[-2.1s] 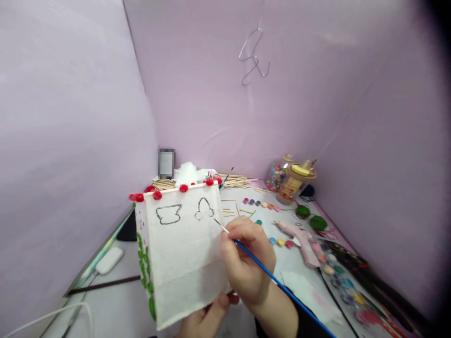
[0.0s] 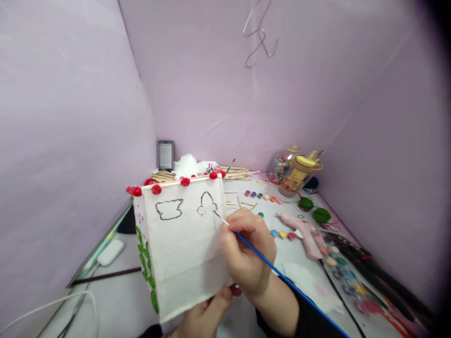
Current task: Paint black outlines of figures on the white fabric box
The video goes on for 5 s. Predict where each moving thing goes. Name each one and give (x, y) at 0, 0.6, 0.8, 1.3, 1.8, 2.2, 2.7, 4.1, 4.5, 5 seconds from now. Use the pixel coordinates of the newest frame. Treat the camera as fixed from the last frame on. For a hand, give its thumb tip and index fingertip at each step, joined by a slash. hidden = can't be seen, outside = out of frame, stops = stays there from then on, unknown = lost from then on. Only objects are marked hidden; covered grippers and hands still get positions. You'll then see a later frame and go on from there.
right hand: (230, 225)/(229, 236) (229, 225)/(230, 237) (229, 225)/(230, 237) (229, 225)/(230, 237) (230, 226)/(231, 238) (231, 226)/(232, 238) (233, 227)/(234, 235) (225, 233)/(229, 244) stops

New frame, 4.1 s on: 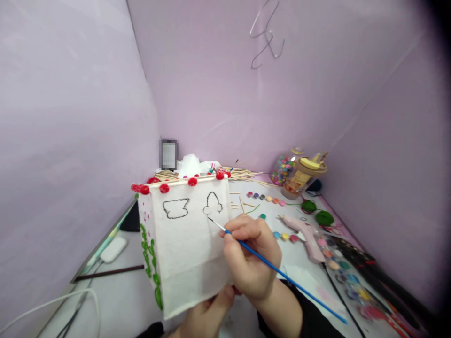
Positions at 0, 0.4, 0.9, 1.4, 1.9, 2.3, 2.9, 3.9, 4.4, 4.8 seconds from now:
thin blue paintbrush: (276, 269) (279, 270) (276, 269) (277, 268) (288, 271) (283, 268) (283, 265) (289, 265) stops
right hand: (229, 233)/(233, 245) (232, 234)/(237, 243) (230, 234)/(234, 244) (231, 234)/(236, 244) (236, 233)/(242, 244) (235, 232)/(240, 241) (236, 230)/(242, 240) (240, 227)/(246, 237) stops

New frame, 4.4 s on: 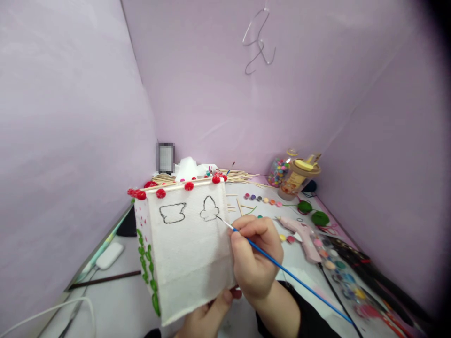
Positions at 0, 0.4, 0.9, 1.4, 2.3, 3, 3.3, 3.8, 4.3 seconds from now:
thin blue paintbrush: (284, 269) (283, 268) (285, 270) (273, 269) (295, 248) (299, 250) (296, 250) (300, 254) (295, 251)
right hand: (236, 230)/(241, 241) (236, 230)/(240, 241) (236, 233)/(240, 243) (236, 233)/(234, 233) stops

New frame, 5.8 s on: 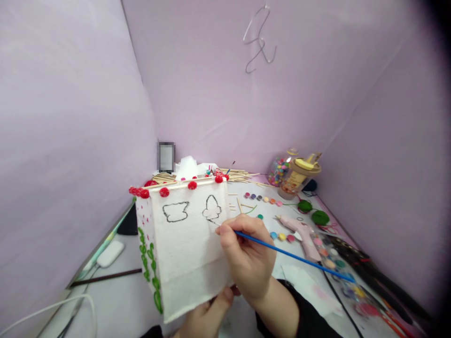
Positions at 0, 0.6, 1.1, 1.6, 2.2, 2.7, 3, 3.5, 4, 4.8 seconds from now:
thin blue paintbrush: (282, 252) (284, 249) (285, 251) (286, 248) (314, 265) (266, 280) (262, 282) (265, 281) (267, 281) (282, 267)
left hand: (227, 286)/(241, 285) (228, 285)/(242, 286) (227, 285)/(241, 285) (225, 286)/(240, 288) (227, 285)/(240, 284) (224, 286)/(226, 275) (226, 284)/(232, 284) (227, 285)/(230, 274) unknown
right hand: (225, 225)/(225, 235) (230, 221)/(227, 234) (229, 224)/(229, 236) (232, 221)/(229, 232) (244, 227)/(253, 235) (222, 238)/(224, 249) (221, 237)/(222, 248) (219, 237)/(220, 248) (222, 238)/(223, 250) (229, 233)/(231, 246)

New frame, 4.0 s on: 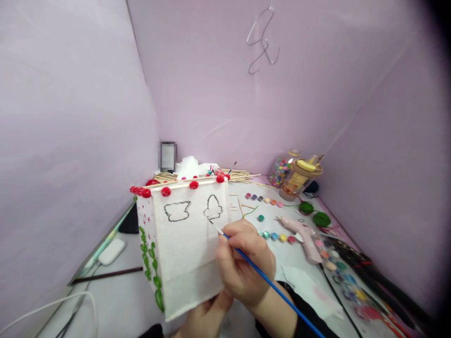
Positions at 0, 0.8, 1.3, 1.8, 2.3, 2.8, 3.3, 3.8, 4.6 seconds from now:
white fabric box with red decorations: (188, 245) (188, 244) (189, 244) (184, 239) (186, 241) (187, 241) (180, 236) (177, 228) (173, 227)
thin blue paintbrush: (268, 281) (284, 268) (277, 244) (263, 224) (249, 218) (249, 217) (312, 208) (284, 228) (282, 228)
right hand: (223, 238)/(225, 250) (230, 233)/(233, 246) (231, 227)/(237, 234) (238, 218)/(239, 222) (230, 222)/(236, 220) (229, 219)/(236, 218) (284, 205)/(293, 206) (273, 223)/(273, 229) (274, 219)/(275, 228)

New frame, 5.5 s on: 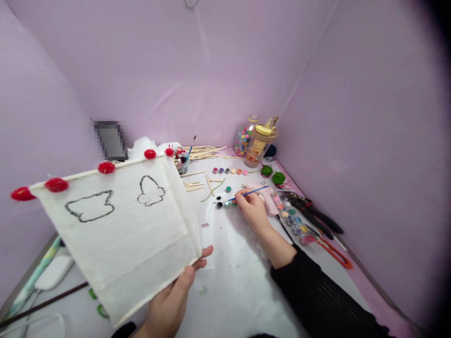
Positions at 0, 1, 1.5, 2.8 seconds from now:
white fabric box with red decorations: (125, 230) (128, 230) (128, 230) (147, 241)
thin blue paintbrush: (244, 195) (242, 203) (242, 202) (233, 243)
left hand: (191, 263)/(200, 256) (191, 262)/(202, 257) (190, 263)/(202, 258) (199, 263)/(201, 245)
right hand: (234, 192)/(236, 198) (231, 204)/(230, 206) (231, 203)/(228, 206) (182, 225)/(174, 233)

